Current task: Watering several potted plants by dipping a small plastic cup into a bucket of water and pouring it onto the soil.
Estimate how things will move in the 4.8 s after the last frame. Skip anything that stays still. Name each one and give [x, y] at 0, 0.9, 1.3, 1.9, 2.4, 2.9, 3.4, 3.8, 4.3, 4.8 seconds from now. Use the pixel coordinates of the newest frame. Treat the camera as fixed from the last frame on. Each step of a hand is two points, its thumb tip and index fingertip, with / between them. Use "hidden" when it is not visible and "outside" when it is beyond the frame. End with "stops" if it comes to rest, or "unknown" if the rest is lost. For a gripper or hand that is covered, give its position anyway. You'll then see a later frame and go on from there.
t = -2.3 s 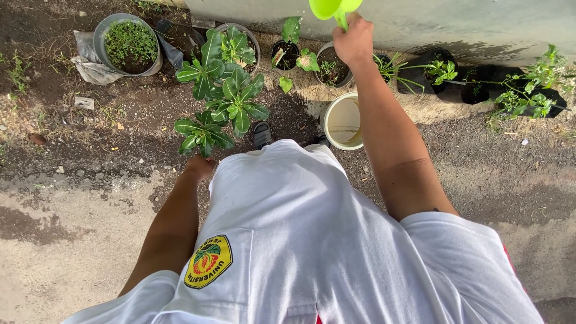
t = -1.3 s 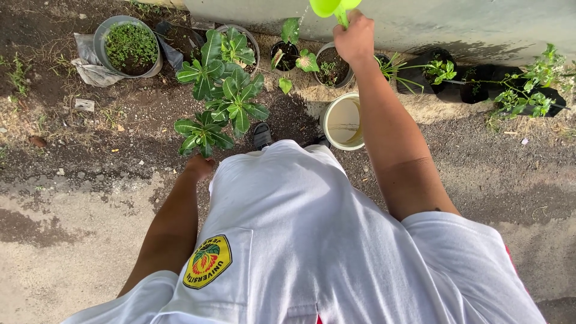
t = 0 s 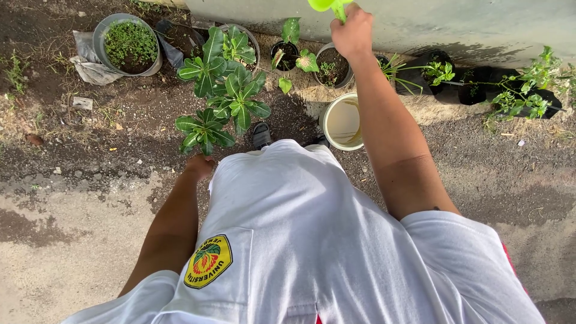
lime green plastic dipper cup: [330, 5] [330, 5] [332, 5] [335, 9] [338, 11] [339, 17] [304, 14] [277, 12] [261, 8] [254, 5]
right hand: [341, 23]/[342, 22] [342, 24]/[342, 23] [344, 24]/[348, 25] [348, 29]/[349, 29] [348, 34]/[347, 31] [340, 25]/[346, 31] [300, 13]/[299, 7] [277, 16]/[274, 10] [263, 15]/[268, 15] [260, 14]/[262, 1]

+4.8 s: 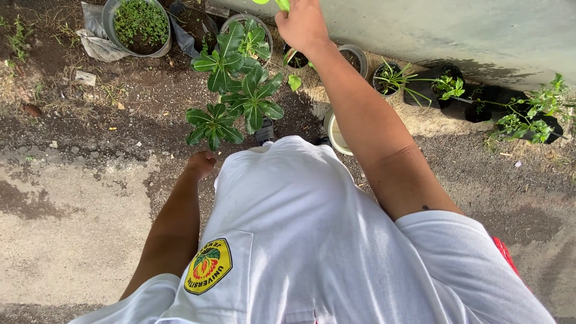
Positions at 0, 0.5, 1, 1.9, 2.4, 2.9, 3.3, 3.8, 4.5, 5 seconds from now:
lime green plastic dipper cup: [279, 3] outside outside outside outside outside outside outside stops
right hand: [285, 13]/outside [283, 8]/outside [275, 4]/[280, 13] [275, 1]/[281, 13] [280, 1]/[284, 13] [281, 0]/[287, 17] [285, 3]/[288, 14] [288, 3]/[291, 17] stops

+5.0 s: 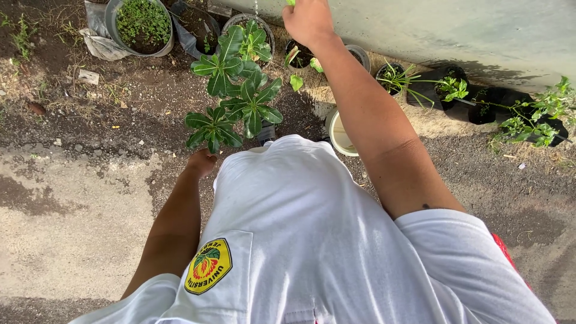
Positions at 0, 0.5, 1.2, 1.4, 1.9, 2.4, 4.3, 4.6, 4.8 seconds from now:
lime green plastic dipper cup: [291, 2] [292, 2] [291, 3] [292, 3] [316, 8] [351, 25] hidden hidden [359, 38]
white plastic bucket with wire handle: [340, 133] [340, 133] [340, 133] [340, 133] [340, 133] [340, 133] [376, 106] [376, 105] [375, 109]
left hand: [215, 156]/[213, 157] [215, 156]/[215, 156] [214, 157]/[216, 157] [212, 157]/[216, 157] [217, 159]/[218, 157] [229, 160]/[229, 160] [383, 116]/[381, 109] [370, 129]/[368, 124] [363, 135]/[362, 131]
right hand: [291, 6]/[294, 21] [292, 6]/[294, 25] [290, 6]/[295, 26] [291, 6]/[295, 26] [313, 10]/[309, 17] [358, 37]/[362, 4] unknown

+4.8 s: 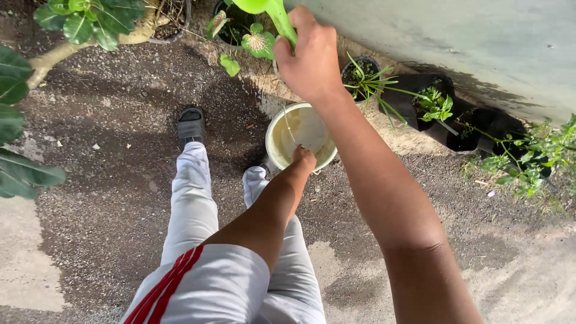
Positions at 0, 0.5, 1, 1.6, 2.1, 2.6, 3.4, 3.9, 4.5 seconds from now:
lime green plastic dipper cup: [259, 5] outside outside outside outside outside hidden outside outside
white plastic bucket with wire handle: [301, 137] [249, 140] [84, 178] outside outside outside outside outside outside
left hand: [301, 154]/[303, 147] [268, 154]/[264, 154] [145, 166]/[146, 167] outside outside outside outside outside outside
right hand: [287, 35]/[291, 34] [298, 34]/[299, 34] [279, 23]/[285, 18] outside/[236, 7] [230, 21]/[219, 19] outside unknown

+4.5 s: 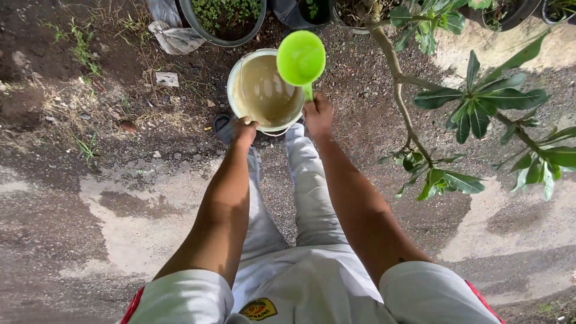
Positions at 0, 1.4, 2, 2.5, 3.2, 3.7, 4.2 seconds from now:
lime green plastic dipper cup: [301, 58] [295, 97] [427, 62] [512, 18] [462, 19] [460, 24] [470, 25]
left hand: [260, 120]/[251, 118] [169, 173]/[169, 165] [126, 203]/[128, 193] [159, 207]/[162, 196] [163, 217]/[166, 203] [166, 222]/[167, 211] [165, 224]/[169, 216]
right hand: [309, 102]/[306, 103] [289, 136]/[288, 140] [389, 114]/[376, 113] [492, 54]/[475, 55] [491, 34]/[470, 24] [477, 22]/[473, 39] [475, 13]/[473, 37]

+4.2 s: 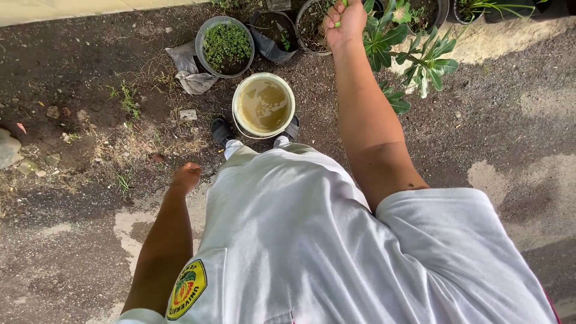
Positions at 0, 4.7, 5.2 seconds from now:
left hand: [199, 168]/[201, 169] [216, 150]/[217, 147] [212, 147]/[214, 145]

